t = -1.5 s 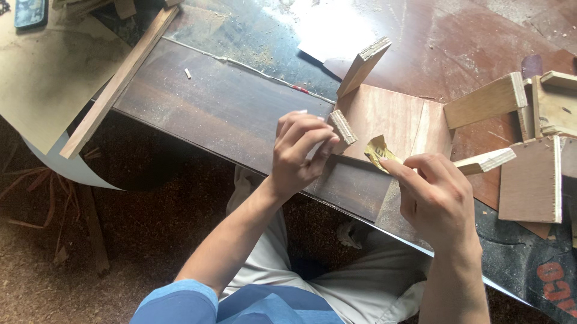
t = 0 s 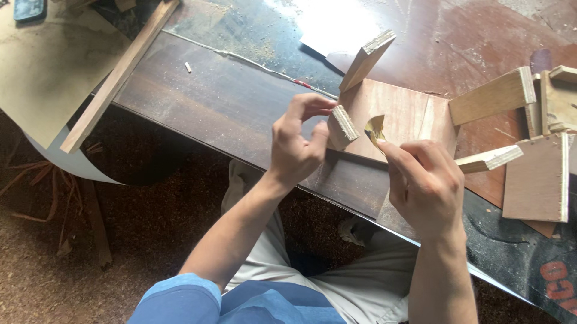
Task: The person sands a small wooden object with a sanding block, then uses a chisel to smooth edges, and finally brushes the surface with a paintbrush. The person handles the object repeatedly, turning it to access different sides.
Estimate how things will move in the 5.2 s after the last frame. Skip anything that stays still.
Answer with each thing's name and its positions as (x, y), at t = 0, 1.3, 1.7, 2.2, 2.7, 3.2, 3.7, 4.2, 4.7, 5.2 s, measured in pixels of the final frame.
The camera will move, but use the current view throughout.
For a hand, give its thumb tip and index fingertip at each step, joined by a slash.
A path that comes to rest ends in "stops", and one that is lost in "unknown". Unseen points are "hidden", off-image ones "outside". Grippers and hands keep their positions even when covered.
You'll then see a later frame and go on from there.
yellow sandpaper piece: (375, 131) (335, 138) (329, 117) (330, 127) (336, 136) (344, 147) (350, 149) (348, 148) (336, 133) (325, 120)
left hand: (329, 118)/(331, 101) (355, 152)/(341, 110) (355, 150)/(341, 112) (355, 151)/(340, 113) (355, 151)/(341, 107) (354, 149)/(340, 106) (355, 150)/(340, 106) (354, 149)/(341, 106) (355, 151)/(340, 109) (352, 153)/(337, 115)
right hand: (390, 155)/(382, 144) (358, 147)/(341, 131) (352, 131)/(336, 119) (358, 142)/(341, 128) (367, 146)/(343, 136) (371, 154)/(347, 142) (378, 153)/(354, 143) (376, 150)/(351, 138) (369, 142)/(340, 132) (356, 132)/(331, 122)

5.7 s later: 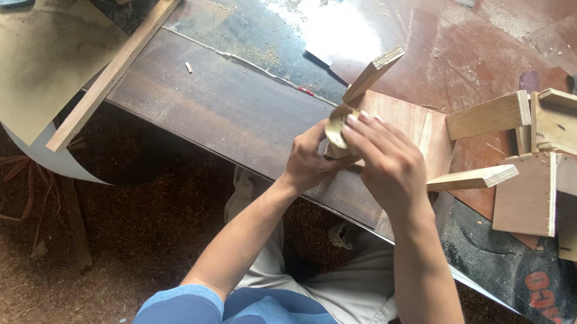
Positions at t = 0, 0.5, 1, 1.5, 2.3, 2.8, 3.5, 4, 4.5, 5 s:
small four-legged plywood stool: (401, 128) (400, 123) (396, 130) (399, 131) (399, 139) (397, 138) (396, 139) (395, 139) (402, 144) (402, 144)
yellow sandpaper piece: (338, 128) (343, 142) (351, 157) (364, 166) (355, 161) (356, 148) (361, 149) (380, 146) (394, 183) (485, 237)
left hand: (358, 156)/(345, 120) (356, 156)/(344, 114) (355, 154)/(342, 115) (353, 154)/(344, 114) (337, 143)/(345, 121) (340, 142)/(344, 120) (338, 150)/(340, 130) (340, 151)/(340, 130) (379, 213)/(360, 202) (488, 287)/(514, 275)
right hand: (371, 143)/(348, 130) (373, 150)/(350, 142) (384, 168)/(356, 151) (385, 170)/(369, 161) (355, 178)/(360, 162) (354, 173)/(354, 166) (369, 155)/(361, 158) (391, 158)/(379, 158) (420, 215)/(424, 199) (491, 247)/(494, 247)

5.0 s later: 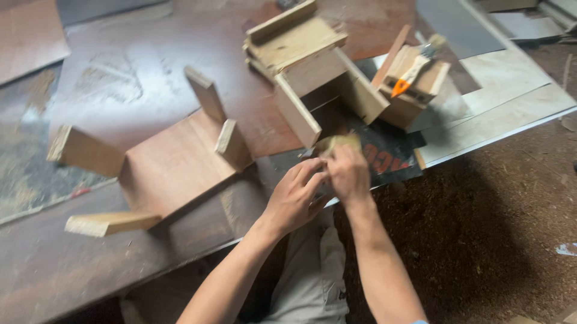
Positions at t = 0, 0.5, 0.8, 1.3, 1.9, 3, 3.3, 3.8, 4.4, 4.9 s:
yellow sandpaper piece: (339, 146) (347, 152) (347, 149) (342, 158) (338, 146) stops
paintbrush with orange-tipped handle: (415, 69) (415, 69) (407, 60) (375, 78) (147, 190) (123, 168) (124, 164) (134, 143) (136, 155) (128, 186)
left hand: (328, 198)/(325, 176) (343, 164)/(345, 152) (347, 161)/(348, 147) (342, 178)/(342, 164) (125, 232)/(61, 251) (138, 213)/(87, 208) stops
right hand: (327, 159)/(328, 157) (391, 92)/(414, 92) (382, 82)/(396, 84) (356, 109)/(363, 99) (199, 197)/(199, 183) (150, 158)/(155, 154) (147, 156)/(151, 153) (157, 146)/(156, 141) (157, 161)/(156, 153) (156, 180)/(160, 176)

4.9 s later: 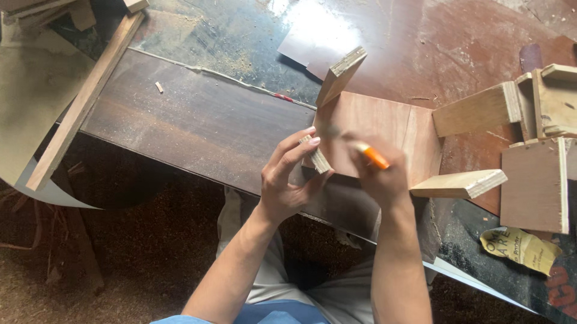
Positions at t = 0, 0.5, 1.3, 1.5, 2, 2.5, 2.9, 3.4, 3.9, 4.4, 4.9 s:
small four-legged plywood stool: (377, 139) (377, 141) (369, 141) (371, 143) (371, 146) (371, 145) (371, 147) stops
paintbrush with orange-tipped handle: (354, 145) (345, 162) (358, 152) (362, 151) (361, 158) (362, 182) (363, 194) (384, 207) (381, 200) (343, 197) (360, 176)
left hand: (332, 170)/(315, 141) (331, 170)/(315, 140) (315, 161)/(301, 124) (316, 163)/(301, 127) (314, 166)/(302, 128) (316, 164)/(303, 128) (319, 163)/(305, 131) (324, 175)/(307, 145) (327, 196)/(305, 167) stops
right hand: (354, 144)/(355, 140) (349, 154)/(349, 144) (349, 162)/(348, 151) (349, 158)/(348, 149) (349, 146)/(344, 144) (360, 178)/(357, 173) (354, 202)/(357, 193) (368, 207)/(368, 206) (372, 198)/(375, 191) (352, 196)/(352, 189) (355, 180)/(357, 169)

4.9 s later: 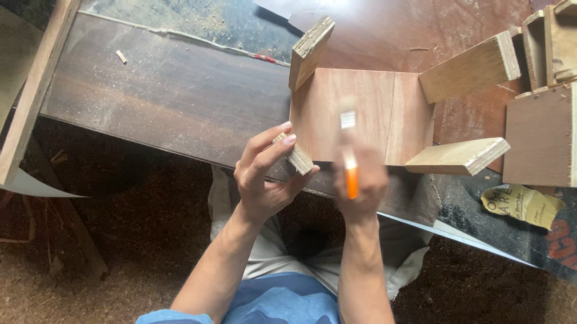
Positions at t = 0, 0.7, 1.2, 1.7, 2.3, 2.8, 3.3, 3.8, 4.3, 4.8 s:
small four-legged plywood stool: (362, 117) (359, 118) (360, 119) (358, 120) (356, 120) (353, 122) (355, 122) (350, 137) (347, 145) (333, 147)
paintbrush with orange-tipped handle: (349, 146) (364, 128) (332, 132) (323, 129) (327, 126) (366, 111) (380, 123) (383, 135) (361, 139) (350, 131)
left hand: (317, 171)/(289, 141) (316, 171)/(288, 140) (317, 168)/(290, 141) (324, 164)/(316, 147) (334, 161)/(331, 158) (335, 165)/(330, 162) (332, 168)/(329, 164) (327, 227)/(342, 214) (335, 123)/(330, 97) (309, 140)/(292, 120)
right hand: (344, 150)/(346, 139) (351, 132)/(355, 119) (335, 131)/(334, 118) (325, 124)/(324, 106) (327, 125)/(327, 108) (355, 110)/(357, 97) (365, 126)/(374, 109) (371, 131)/(378, 116) (363, 136)/(368, 124) (350, 131)/(355, 115)

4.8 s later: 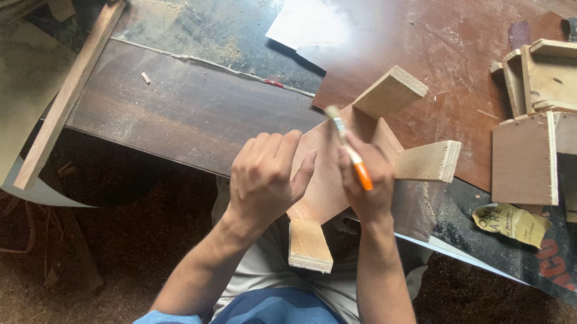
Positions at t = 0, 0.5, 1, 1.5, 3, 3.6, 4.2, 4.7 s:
paintbrush with orange-tipped handle: (349, 147) (366, 157) (381, 164) (387, 179) (359, 188) (362, 190) (375, 212) (348, 224)
left hand: (312, 152)/(297, 134) (309, 165)/(289, 144) (308, 171)/(290, 150) (307, 170)/(288, 152) (306, 174)/(287, 155) stops
right hand: (349, 146)/(354, 132) (354, 157)/(358, 149) (366, 160)/(377, 149) (371, 180)/(378, 170) (353, 187)/(363, 177) (351, 183)/(363, 182) (363, 204)/(370, 192) (345, 228)/(346, 213)

